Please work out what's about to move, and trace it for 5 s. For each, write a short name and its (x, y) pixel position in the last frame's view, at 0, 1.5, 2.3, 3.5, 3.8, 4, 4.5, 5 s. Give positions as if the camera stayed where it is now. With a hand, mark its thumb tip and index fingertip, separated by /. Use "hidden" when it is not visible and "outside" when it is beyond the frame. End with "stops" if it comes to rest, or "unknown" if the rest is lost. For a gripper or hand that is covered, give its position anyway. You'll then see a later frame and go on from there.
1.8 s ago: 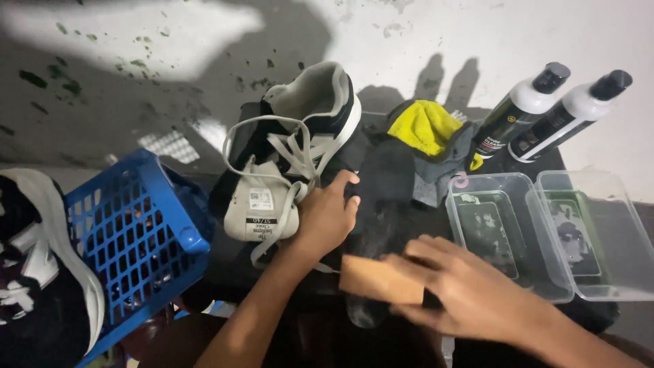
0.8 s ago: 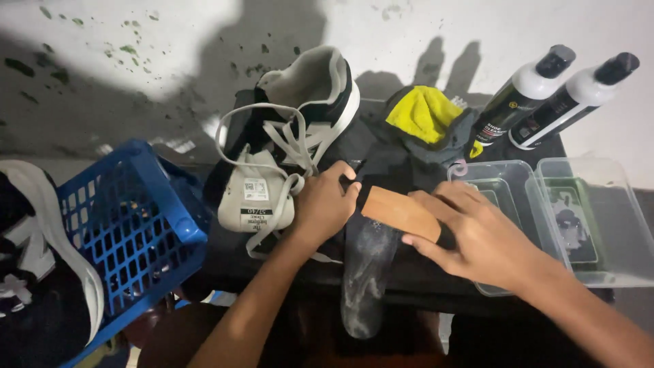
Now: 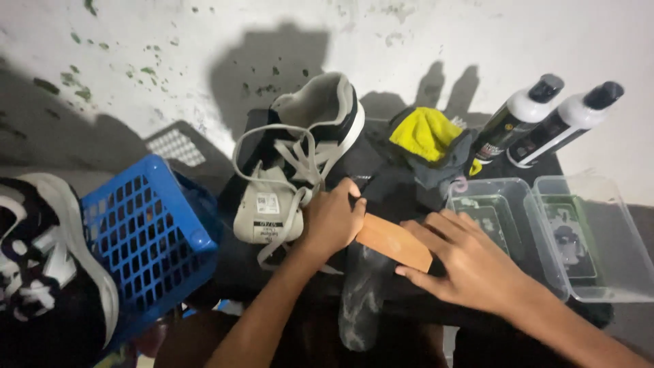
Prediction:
wooden scrub brush: (395, 242) (404, 182) (397, 182) (369, 173) (370, 163) (375, 160) (370, 181) (373, 173)
black insole: (368, 261) (371, 244) (361, 247) (344, 243) (344, 243) (343, 235) stops
black and white sneaker with loose laces: (299, 162) (299, 162) (299, 162) (248, 165) (244, 170) (253, 167) stops
left hand: (362, 201)/(354, 199) (368, 188)/(362, 188) (365, 182)/(355, 170) (282, 153)/(268, 132) (311, 169)/(296, 139) (336, 200)/(315, 182) (333, 203)/(322, 195) (330, 200)/(320, 196)
right hand: (400, 272)/(403, 226) (407, 207)/(417, 172) (403, 212)/(413, 174) (373, 202)/(384, 165) (371, 190)/(387, 158) (373, 178)/(392, 151) (372, 210)/(384, 176) (375, 201)/(389, 170)

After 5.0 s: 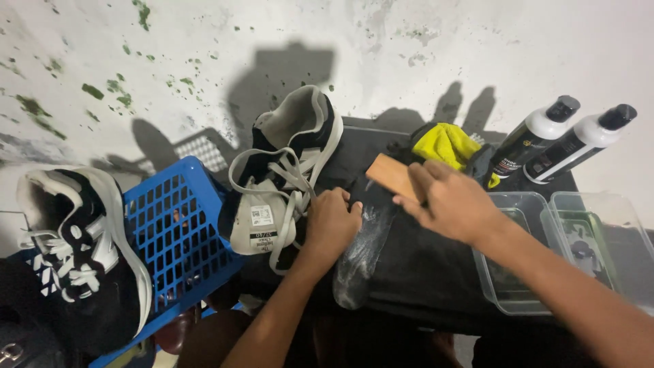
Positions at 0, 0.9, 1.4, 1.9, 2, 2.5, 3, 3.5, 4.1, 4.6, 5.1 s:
wooden scrub brush: (399, 179) (634, 246) (618, 239) (618, 202) (546, 192) (408, 180) (396, 186) (403, 172) (393, 180) (394, 174) (387, 176)
black insole: (366, 233) (381, 231) (382, 224) (380, 220) (379, 220) (374, 222) stops
left hand: (357, 203)/(346, 200) (374, 208)/(356, 199) (376, 196)/(362, 196) (373, 195)/(359, 185) (371, 196)/(358, 189) (362, 203)/(350, 200) stops
right hand: (401, 205)/(413, 177) (623, 260)/outside (607, 250)/(641, 268) (603, 216)/(633, 203) (560, 220)/(553, 193) (413, 204)/(422, 171) (406, 212)/(409, 179) (406, 198)/(416, 161) (407, 205)/(406, 162) (403, 202)/(406, 165) (396, 199)/(397, 164)

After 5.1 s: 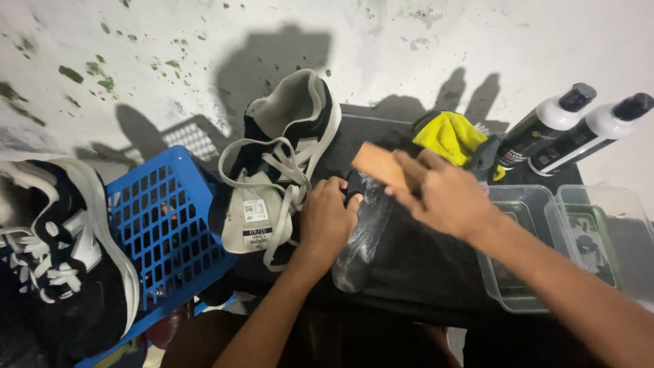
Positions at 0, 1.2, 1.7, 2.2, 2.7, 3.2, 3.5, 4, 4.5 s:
wooden scrub brush: (384, 168) (396, 161) (383, 170) (400, 154) (387, 162) (409, 143) (398, 154) (392, 163) (400, 152)
right hand: (394, 192)/(395, 155) (405, 187)/(411, 149) (396, 195)/(397, 162) (406, 180)/(415, 140) (393, 189)/(399, 154) (412, 172)/(425, 130) (404, 178)/(409, 142) (396, 193)/(403, 155) (403, 187)/(412, 146)

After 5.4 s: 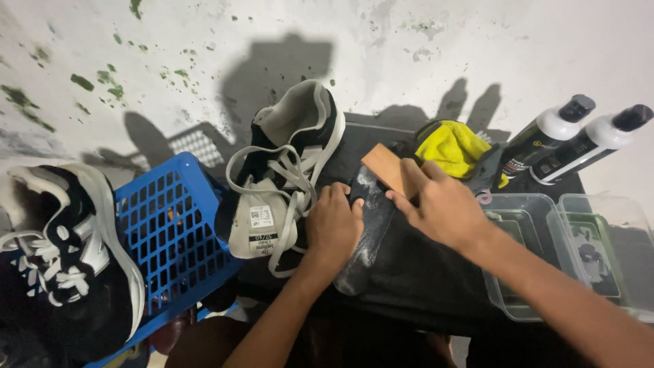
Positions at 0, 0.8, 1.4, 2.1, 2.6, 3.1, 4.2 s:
wooden scrub brush: (390, 172) (398, 175) (399, 176) (399, 176) (395, 173) (403, 152) (396, 168)
yellow and grey cloth: (458, 152) (458, 152) (446, 164) (446, 167) (462, 156) stops
left hand: (360, 201)/(346, 193) (359, 202)/(346, 194) (361, 202)/(348, 191) (358, 200)/(347, 194) (359, 200)/(347, 194) (358, 200)/(346, 181) (359, 201)/(354, 180)
right hand: (394, 198)/(404, 161) (398, 186)/(417, 156) (419, 130)/(445, 133) (422, 153)/(450, 158) (384, 214)/(396, 176) (402, 182)/(404, 146) (393, 199)/(403, 186)

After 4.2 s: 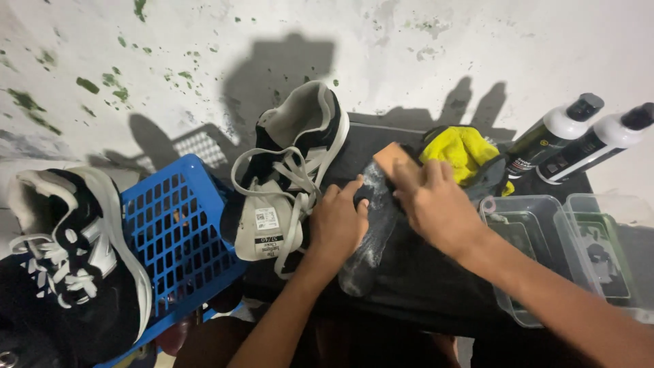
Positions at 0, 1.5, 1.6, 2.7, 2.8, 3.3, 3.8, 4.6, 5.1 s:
wooden scrub brush: (401, 168) (398, 166) (393, 170) (401, 164) (402, 164) (386, 183) (405, 165) (395, 180) (398, 169)
black insole: (376, 221) (376, 220) (377, 221) (377, 220) (376, 220) (376, 221) (378, 214) (377, 209) (378, 201)
left hand: (364, 202)/(358, 180) (364, 201)/(357, 177) (364, 203)/(356, 179) (364, 203)/(351, 192) (364, 203)/(350, 193) (365, 203)/(351, 195) (365, 193)/(356, 185) (369, 231)/(351, 195) (382, 235)/(352, 194)
right hand: (398, 199)/(408, 186) (406, 195)/(401, 175) (399, 196)/(393, 175) (411, 196)/(403, 171) (407, 194)/(401, 170) (397, 209)/(391, 194) (415, 190)/(409, 167) (407, 209)/(406, 193) (408, 200)/(402, 182)

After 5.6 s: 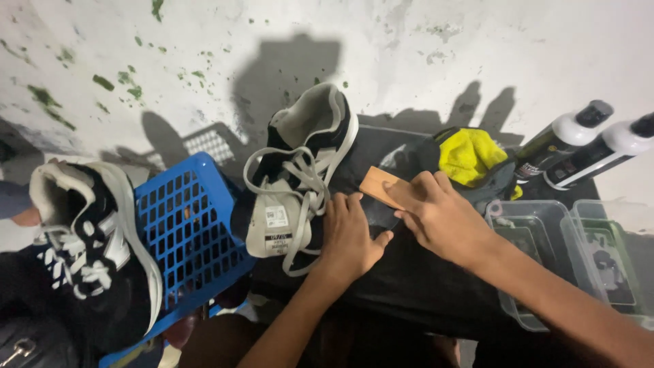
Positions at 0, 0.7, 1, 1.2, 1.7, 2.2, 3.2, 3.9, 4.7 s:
wooden scrub brush: (391, 190) (397, 187) (390, 193) (400, 184) (394, 191) (418, 166) (405, 171) (414, 170) (410, 194)
right hand: (400, 216)/(405, 209) (404, 216)/(411, 216) (398, 222)/(410, 224) (402, 213)/(408, 206) (404, 217)/(412, 219) (425, 197)/(423, 176) (408, 198)/(411, 192) (425, 202)/(420, 186) (412, 224)/(414, 213)

